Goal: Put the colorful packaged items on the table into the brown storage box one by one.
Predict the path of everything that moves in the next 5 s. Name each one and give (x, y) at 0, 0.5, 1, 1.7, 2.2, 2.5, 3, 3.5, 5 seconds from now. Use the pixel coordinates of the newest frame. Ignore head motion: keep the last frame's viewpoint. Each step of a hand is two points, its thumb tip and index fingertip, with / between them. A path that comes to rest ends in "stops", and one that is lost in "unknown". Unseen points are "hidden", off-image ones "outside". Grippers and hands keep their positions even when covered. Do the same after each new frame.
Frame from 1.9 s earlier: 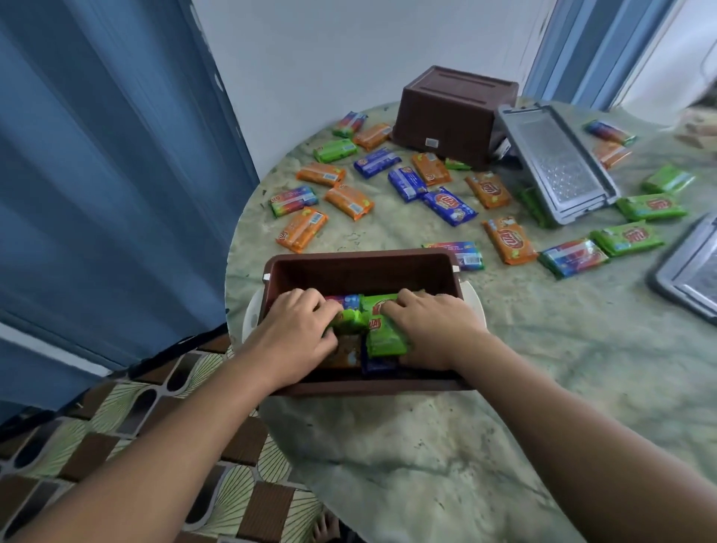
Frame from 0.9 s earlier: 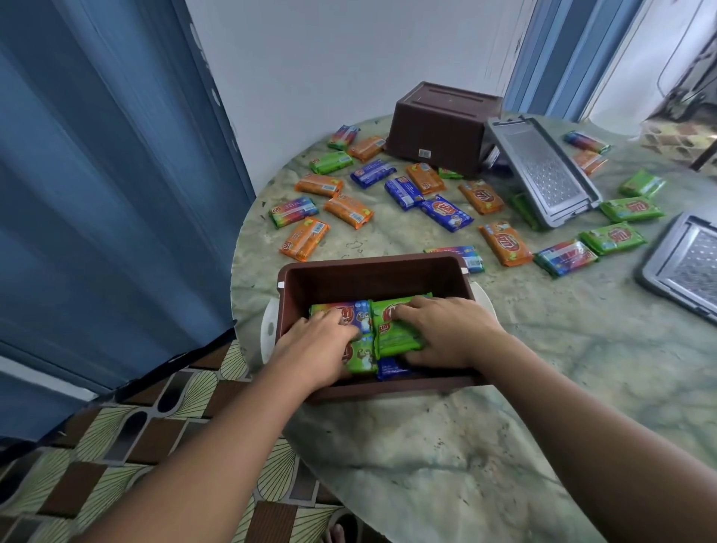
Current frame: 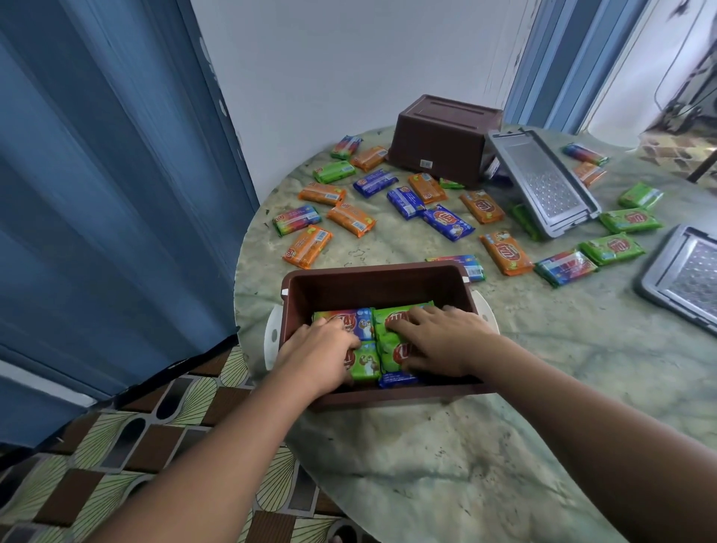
brown storage box: (381, 334) (381, 334) (381, 334) (378, 339) (382, 341) (375, 333) (355, 307) (355, 303) (353, 300)
green soap packet: (357, 363) (356, 361) (353, 362) (322, 332) stops
green soap packet: (401, 354) (402, 360) (402, 360) (400, 361) (383, 326) stops
orange soap packet: (307, 246) (307, 246) (307, 246) (307, 246) (307, 246) (307, 246) (307, 246) (307, 246) (314, 208)
orange soap packet: (351, 218) (351, 218) (351, 218) (351, 218) (351, 218) (351, 218) (351, 218) (351, 218) (341, 196)
left hand: (359, 373)/(364, 331) (360, 374)/(365, 331) (367, 349)/(364, 320) (341, 312)/(324, 281) (345, 284)/(319, 267) (338, 278)/(312, 264) (316, 261)/(292, 252) (323, 255)/(294, 254) (320, 224)/(298, 197)
right hand: (399, 363)/(388, 320) (409, 378)/(395, 335) (404, 375)/(392, 328) (403, 375)/(388, 333) (404, 280)/(397, 256) (399, 267)/(390, 252) (374, 248)/(365, 234) (366, 235)/(363, 237) (329, 213)/(358, 196)

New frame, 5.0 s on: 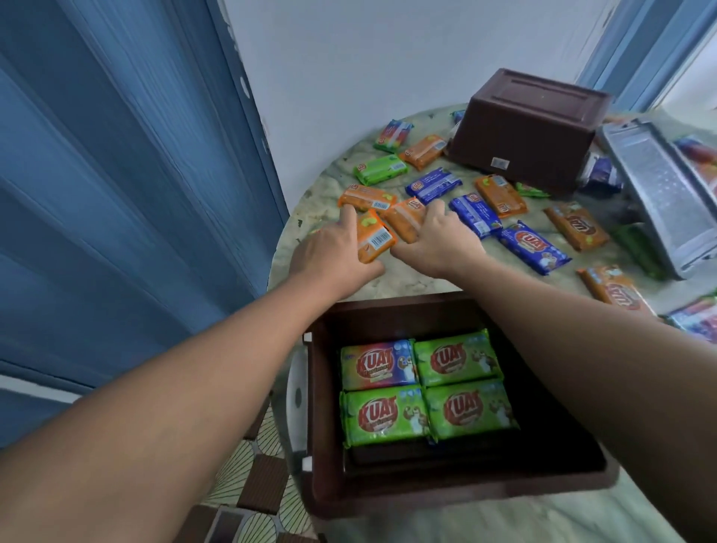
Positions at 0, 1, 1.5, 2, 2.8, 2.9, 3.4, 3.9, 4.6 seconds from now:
brown storage box: (443, 401) (443, 401) (443, 401) (443, 401) (443, 401) (443, 401) (443, 401) (445, 403) (423, 364)
orange soap packet: (371, 236) (395, 338) (388, 353) (384, 351) (380, 352) (380, 352) (379, 351) (337, 271) (337, 271)
orange soap packet: (407, 219) (441, 348) (436, 344) (432, 341) (424, 341) (423, 338) (423, 344) (415, 309) (415, 309)
left hand: (381, 261)/(350, 223) (412, 375)/(395, 329) (402, 355)/(400, 327) (383, 384)/(398, 337) (396, 375)/(400, 348) (396, 375)/(400, 348) (398, 377)/(400, 348) (384, 358)/(367, 340) (313, 314)/(326, 284)
right hand: (391, 243)/(427, 217) (466, 395)/(456, 332) (462, 387)/(452, 324) (461, 389)/(448, 327) (450, 346)/(436, 328) (448, 364)/(437, 324) (450, 383)/(428, 328) (458, 337)/(455, 306) (463, 284)/(457, 266)

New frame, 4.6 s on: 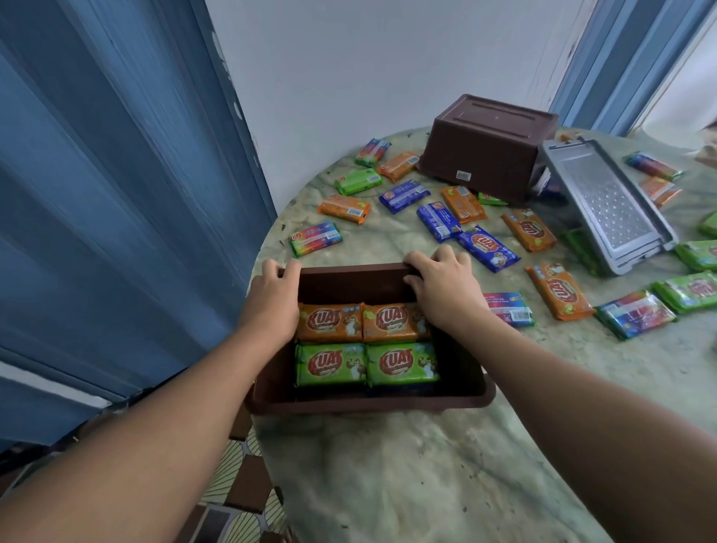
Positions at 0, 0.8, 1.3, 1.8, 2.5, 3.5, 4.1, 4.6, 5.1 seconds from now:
brown storage box: (370, 339) (332, 280) stops
rainbow soap packet: (315, 237) (315, 237) (315, 237) (315, 237) (330, 235) (319, 263) (319, 265) (318, 290) (319, 304)
orange soap packet: (345, 208) (345, 208) (345, 208) (345, 208) (344, 210) (361, 270) (362, 303) stops
left hand: (281, 299)/(294, 274) (270, 241)/(283, 220) (289, 232)/(286, 218) (325, 204)/(321, 197) (330, 243)/(334, 216) (307, 280)/(306, 240) (306, 253)/(313, 247) (313, 300)/(324, 255) (302, 315)/(324, 273)
right hand: (408, 273)/(405, 259) (376, 230)/(380, 221) (369, 224)/(382, 206) (348, 201)/(354, 192) (352, 219)/(357, 193) (340, 282)/(359, 244) (343, 307)/(351, 264) (345, 307)/(357, 266) (344, 307)/(357, 266)

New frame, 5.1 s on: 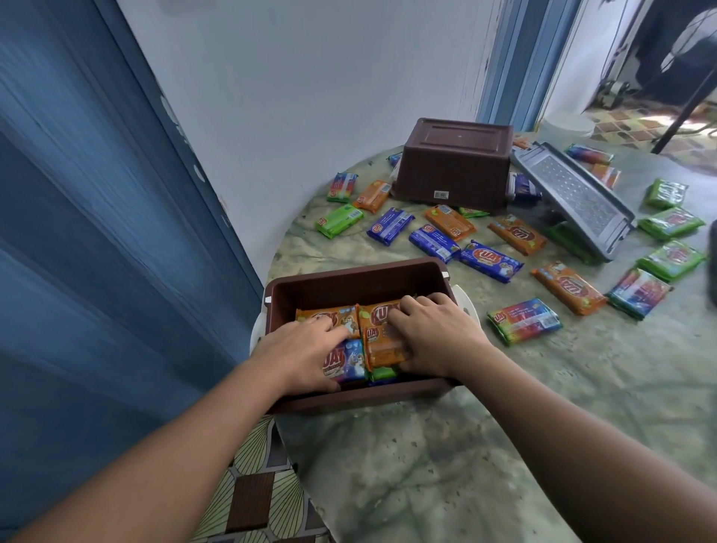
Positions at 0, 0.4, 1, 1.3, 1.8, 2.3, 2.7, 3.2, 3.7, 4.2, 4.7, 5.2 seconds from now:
brown storage box: (365, 335) (365, 335) (365, 335) (365, 335) (365, 335) (365, 335) (369, 338) (356, 313) (348, 279) (345, 275) stops
rainbow soap packet: (342, 360) (341, 359) (341, 358) (342, 357) (342, 358) (341, 353) (313, 289) stops
orange soap packet: (384, 345) (384, 341) (385, 344) (385, 341) (388, 355) (385, 350) (385, 322) stops
left hand: (345, 384)/(353, 331) (340, 381)/(348, 332) (344, 380)/(345, 337) (345, 380)/(346, 333) (345, 381)/(346, 336) (362, 359)/(343, 321) (320, 304)/(273, 276) (284, 275)/(283, 252) (297, 242)/(297, 209) (305, 234)/(299, 200) (335, 199)/(333, 204) (353, 221)/(343, 205)
right hand: (390, 364)/(387, 314) (387, 360)/(378, 320) (384, 329)/(377, 319) (384, 363)/(368, 312) (394, 373)/(364, 328) (376, 348)/(368, 313) (409, 291)/(405, 254) (408, 258)/(404, 246) (402, 236)/(403, 227) (396, 246)/(402, 222) (393, 213)/(391, 221) (400, 224)/(381, 205)

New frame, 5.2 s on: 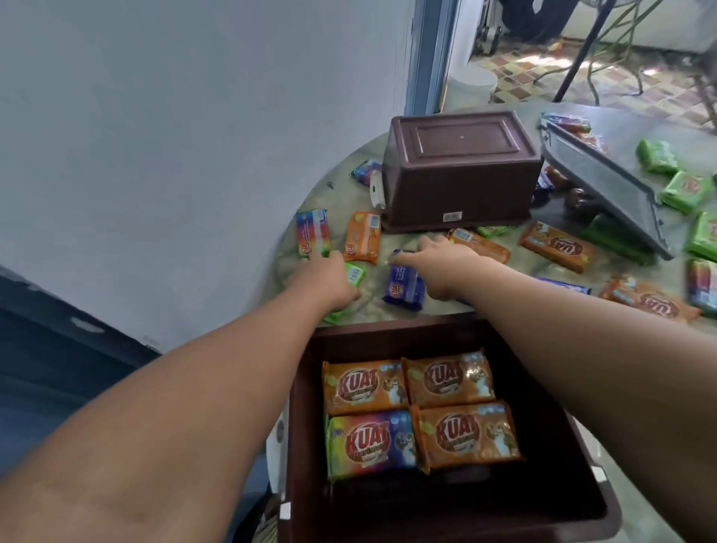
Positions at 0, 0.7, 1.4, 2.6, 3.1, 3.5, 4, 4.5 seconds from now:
green soap packet: (345, 287) (352, 255) (372, 359) (384, 393) (379, 387) stops
blue soap packet: (406, 282) (393, 249) (436, 343) (439, 379) (439, 378) (442, 375) (449, 383) (439, 380)
left hand: (360, 290)/(333, 266) (377, 270)/(329, 233) (384, 401)/(363, 327) (384, 385)/(383, 343) (380, 411)/(377, 363) (384, 405)/(375, 363) (380, 408)/(378, 361) (379, 407)/(382, 361)
right hand: (433, 282)/(391, 257) (387, 274)/(393, 225) (435, 390)/(436, 314) (438, 405)/(422, 336) (439, 406)/(430, 339) (440, 400)/(433, 347) (445, 361)/(432, 339) (440, 402)/(421, 349)

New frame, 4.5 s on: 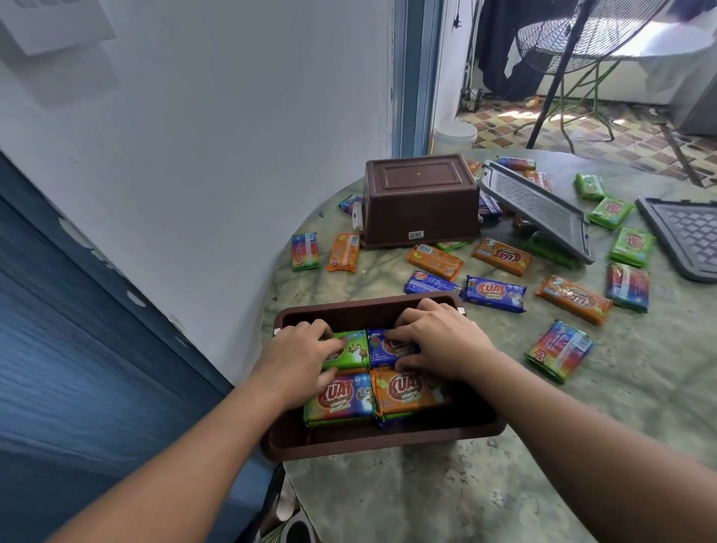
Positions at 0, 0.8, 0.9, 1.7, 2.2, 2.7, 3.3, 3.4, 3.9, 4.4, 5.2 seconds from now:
rainbow soap packet: (305, 251) (305, 251) (305, 251) (306, 244) (303, 244) (302, 248) (342, 348) (346, 361) (354, 361) (350, 381) (351, 393)
orange soap packet: (344, 252) (344, 252) (344, 252) (343, 251) (343, 257) (353, 239) (398, 340) (400, 356) (401, 363) stops
left hand: (344, 366)/(349, 334) (316, 251)/(310, 264) (316, 245)/(310, 255) (321, 250)/(290, 244) (318, 251)/(292, 244) (319, 254)/(289, 245) (356, 374)/(341, 317) (357, 388)/(339, 328) (359, 384)/(358, 343) (356, 367)/(354, 349) (353, 418)/(360, 361)
right hand: (390, 361)/(379, 325) (375, 266)/(379, 273) (363, 253)/(368, 259) (337, 252)/(345, 246) (328, 280)/(360, 250) (339, 254)/(366, 239) (398, 373)/(397, 316) (400, 388)/(395, 329) (400, 389)/(386, 331) (400, 391)/(391, 332) (400, 395)/(391, 337)

